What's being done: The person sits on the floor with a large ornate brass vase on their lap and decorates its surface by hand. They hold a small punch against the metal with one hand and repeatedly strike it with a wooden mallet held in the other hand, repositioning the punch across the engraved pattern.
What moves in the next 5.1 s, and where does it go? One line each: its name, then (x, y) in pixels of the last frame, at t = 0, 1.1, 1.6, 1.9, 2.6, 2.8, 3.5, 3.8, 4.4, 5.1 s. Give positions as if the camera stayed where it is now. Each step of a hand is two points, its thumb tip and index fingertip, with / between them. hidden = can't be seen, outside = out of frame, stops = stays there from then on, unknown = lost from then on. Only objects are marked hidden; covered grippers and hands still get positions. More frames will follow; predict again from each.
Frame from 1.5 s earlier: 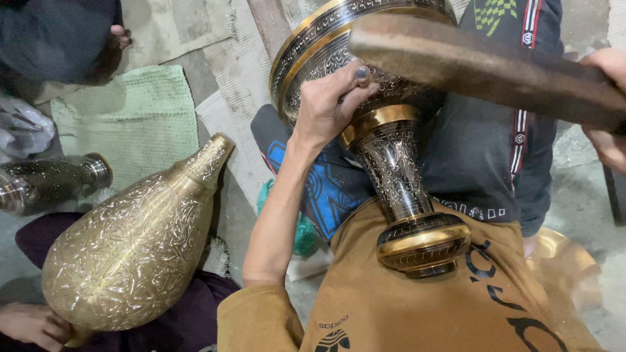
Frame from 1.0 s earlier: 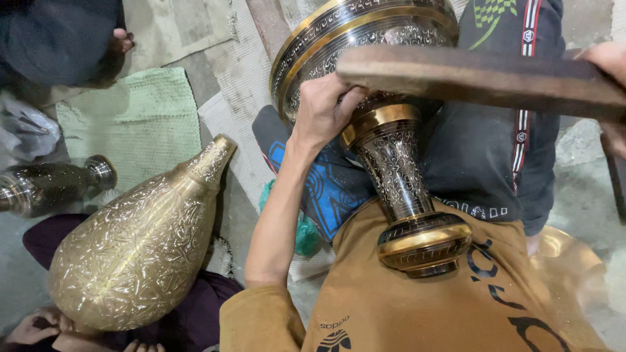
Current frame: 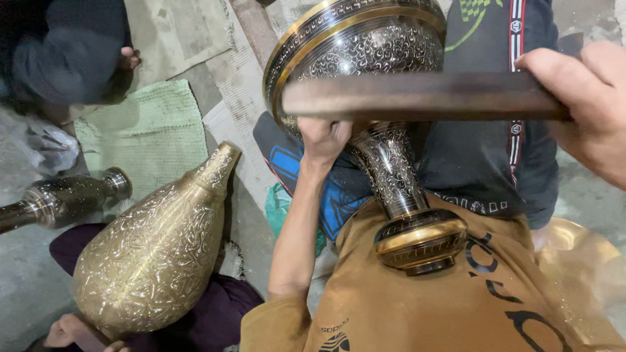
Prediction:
flat wooden mallet stick: (435, 97) (442, 99) (434, 89) (443, 90) (448, 90) (463, 60) (431, 97) (429, 88) (420, 105) (411, 106)
left hand: (355, 100)/(352, 101) (346, 101)/(347, 98) (350, 100)/(350, 96) (347, 101)/(351, 95) (359, 98)/(353, 94) (366, 94)/(352, 98) (361, 102)/(352, 105) (352, 102)/(351, 103) (358, 105)/(357, 98) (361, 105)/(362, 102)
right hand: (557, 110)/(528, 74) (558, 96)/(524, 66) (559, 93)/(529, 58) (557, 91)/(526, 56) (579, 88)/(545, 57) (574, 81)/(551, 49) (543, 95)/(519, 64) (536, 93)/(522, 66) (522, 96)/(504, 70) (515, 90)/(497, 62)

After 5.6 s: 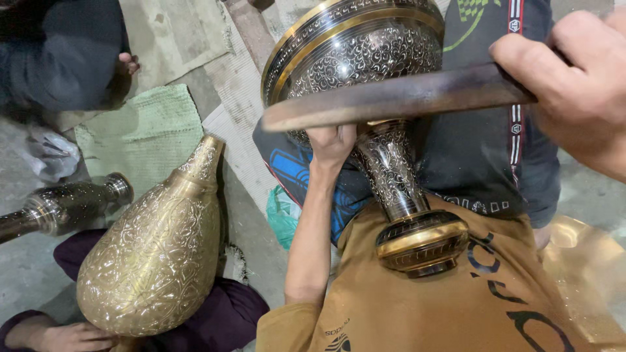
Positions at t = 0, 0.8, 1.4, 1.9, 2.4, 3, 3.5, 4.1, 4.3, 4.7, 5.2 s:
black and gold engraved brass vase: (370, 74) (370, 74) (370, 98) (365, 104) (360, 110) stops
small engraving punch: hidden (315, 144) (374, 176) (373, 182) (330, 157) (335, 72) (352, 65) hidden hidden hidden hidden
flat wooden mallet stick: (411, 96) outside outside outside (531, 20) (470, 52) (494, 22) (458, 8) (468, 11) (458, 2) (457, 11)
left hand: (353, 105)/(356, 98) (333, 144)/(325, 144) (386, 181)/(391, 163) (390, 192)/(394, 167) (337, 157)/(340, 156) (357, 68)/(339, 61) (370, 60)/(341, 50) (367, 62)/(346, 60) (367, 63)/(349, 62) (368, 62)/(350, 71) (366, 61)/(347, 53)
right hand: (522, 75)/(502, 60) (461, 52)/(481, 14) outside (392, 13)/outside (492, 90)/(511, 72) (524, 98)/(527, 50) (589, 40)/outside outside outside outside outside

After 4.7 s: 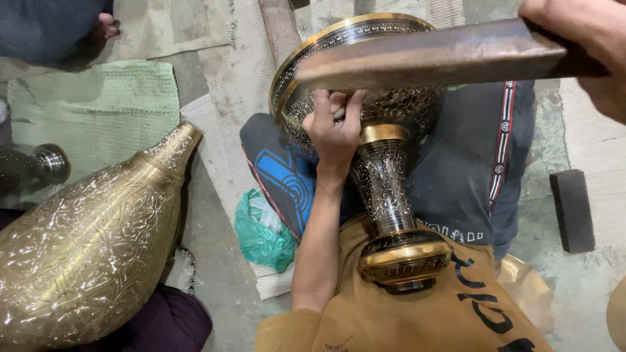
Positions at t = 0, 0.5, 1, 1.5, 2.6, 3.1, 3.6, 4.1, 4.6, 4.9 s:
small engraving punch: hidden hidden hidden (346, 99) hidden hidden hidden hidden (339, 124) (334, 125)
flat wooden mallet stick: (450, 57) (448, 64) (443, 67) (474, 53) (448, 121) (448, 120) (448, 123) (448, 118) (458, 99) (434, 100)
left hand: (359, 90)/(341, 94) (358, 88)/(343, 77) (354, 84)/(342, 75) (364, 97)/(346, 84) (353, 120)/(351, 116) (352, 119)/(351, 111) (351, 118)/(352, 105) (354, 112)/(350, 103) (358, 113)/(342, 109) (352, 116)/(337, 112)
right hand: (531, 37)/(514, 15) (536, 42)/(512, 24) (539, 49)/(511, 29) (570, 67)/(543, 32) (548, 138)/(521, 100) (545, 136)/(520, 105) (541, 130)/(520, 99) (547, 124)/(529, 93) (533, 119)/(516, 89) (530, 115)/(508, 83)

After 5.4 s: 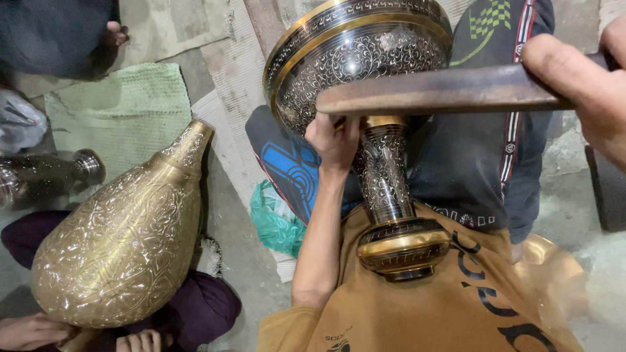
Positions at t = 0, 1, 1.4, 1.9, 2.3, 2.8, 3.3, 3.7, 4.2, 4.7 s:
flat wooden mallet stick: (455, 91) (454, 102) (451, 100) (457, 97) (467, 90) (472, 51) (474, 70) (449, 80) (458, 76) (479, 68)
left hand: (360, 100)/(342, 93) (367, 101)/(360, 93) (364, 100)/(360, 92) (366, 99)/(360, 86) (368, 93)/(356, 84) (367, 86)/(343, 81) (366, 87)/(350, 80) (364, 88)/(350, 86) (366, 88)/(357, 90) (367, 88)/(356, 74)
right hand: (575, 84)/(533, 51) (556, 90)/(527, 59) (570, 87)/(530, 56) (580, 83)/(531, 56) (578, 75)/(542, 50) (558, 53)/(555, 21) (595, 62)/(560, 30) (581, 61)/(550, 28) (574, 49)/(551, 27) (577, 48)/(552, 22)

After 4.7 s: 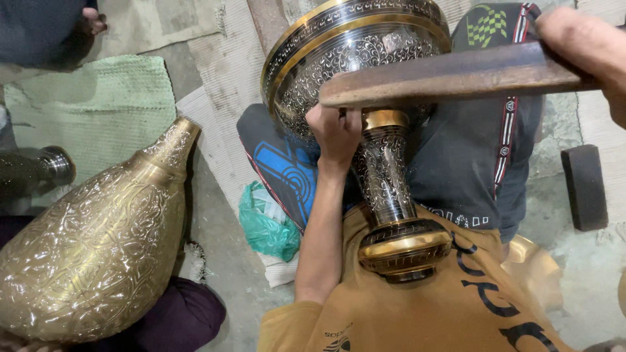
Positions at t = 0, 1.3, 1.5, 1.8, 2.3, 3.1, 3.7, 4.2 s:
flat wooden mallet stick: (465, 75) (483, 60) (476, 31) (478, 60) (470, 57) (470, 49) (467, 35) (484, 64)
left hand: (357, 91)/(347, 77) (367, 76)/(352, 44) (369, 77)/(357, 50) (368, 78)/(359, 55) (363, 75)/(352, 48) (360, 73)/(356, 55) (359, 73)/(356, 53) (362, 71)/(353, 38)
right hand: (553, 61)/(532, 36) (573, 72)/(547, 37) (565, 65)/(543, 32) (566, 73)/(551, 42) (557, 70)/(546, 36) (559, 61)/(536, 31) (559, 64)/(538, 31) (560, 85)/(547, 48)

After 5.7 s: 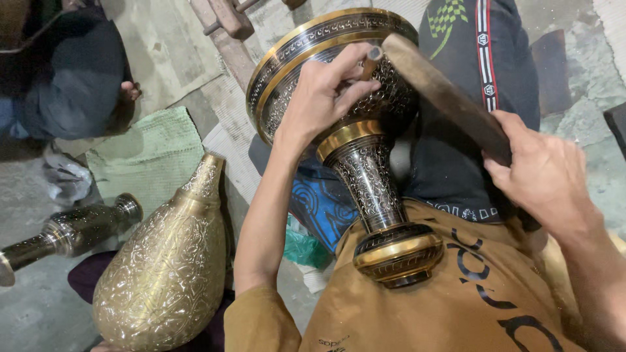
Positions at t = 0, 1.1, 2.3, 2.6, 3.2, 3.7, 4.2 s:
small engraving punch: (371, 64) (369, 69) (377, 62) (364, 56) (363, 47) stops
flat wooden mallet stick: (452, 103) (486, 75) (518, 49) (508, 48) (469, 84) (541, 40) (519, 36)
left hand: (376, 84)/(372, 46) (376, 86)/(369, 48) (378, 83)/(379, 47) (371, 76)/(366, 34) (371, 69)/(361, 29) (370, 72)/(361, 32) (372, 72)/(366, 33)
right hand: (488, 156)/(495, 112) (557, 112)/(542, 71) (560, 120)/(545, 76) (570, 105)/(552, 64) (527, 126)/(515, 89) (553, 89)/(546, 39) (568, 90)/(548, 41)

